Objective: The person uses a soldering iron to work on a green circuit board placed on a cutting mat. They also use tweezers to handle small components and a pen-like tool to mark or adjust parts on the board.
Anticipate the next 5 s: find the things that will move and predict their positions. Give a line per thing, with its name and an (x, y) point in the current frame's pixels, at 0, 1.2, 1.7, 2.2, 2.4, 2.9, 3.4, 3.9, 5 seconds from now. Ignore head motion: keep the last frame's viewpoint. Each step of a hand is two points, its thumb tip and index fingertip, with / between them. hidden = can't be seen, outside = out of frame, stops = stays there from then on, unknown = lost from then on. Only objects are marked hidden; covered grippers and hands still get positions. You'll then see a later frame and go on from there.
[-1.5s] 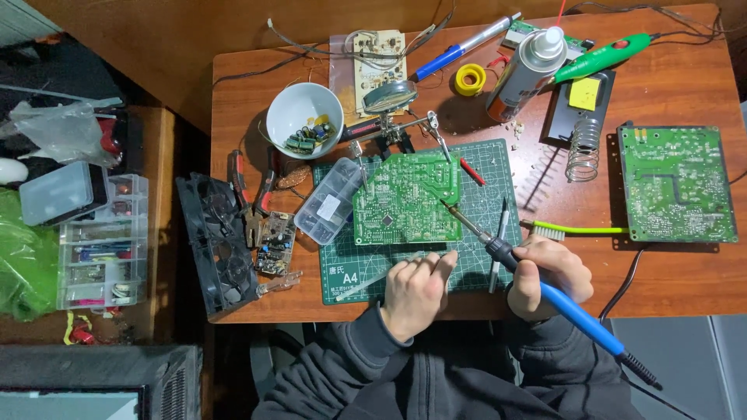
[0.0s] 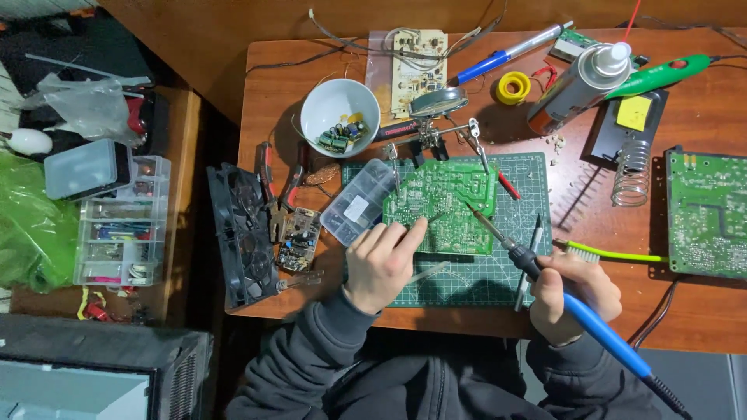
blue-handled soldering iron: (570, 302) (548, 293) stops
left hand: (399, 231)/(424, 219) (417, 227)/(428, 221) (401, 225)/(426, 219) (409, 227)/(432, 217) (408, 226)/(431, 217) (407, 228)/(430, 218) stops
right hand: (548, 267)/(544, 261) (517, 254)/(516, 248) (521, 254)/(516, 250) (520, 252)/(519, 249) (521, 253)/(519, 250) (522, 254)/(519, 250) (520, 254)/(517, 249) stops

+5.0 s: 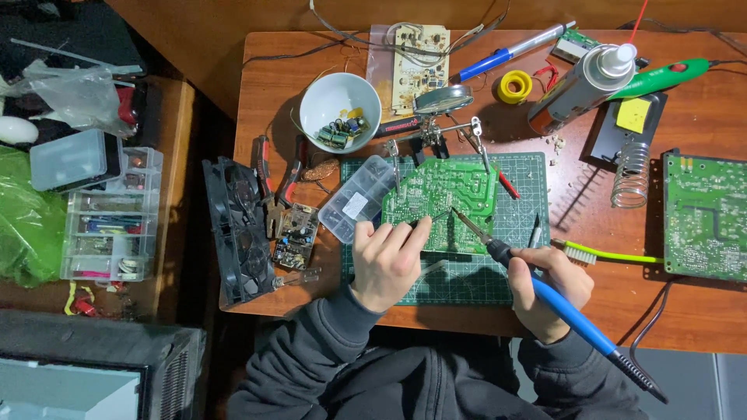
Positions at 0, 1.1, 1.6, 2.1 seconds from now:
left hand: (403, 229)/(428, 220) (409, 225)/(425, 219) (416, 224)/(425, 219) (417, 224)/(420, 217)

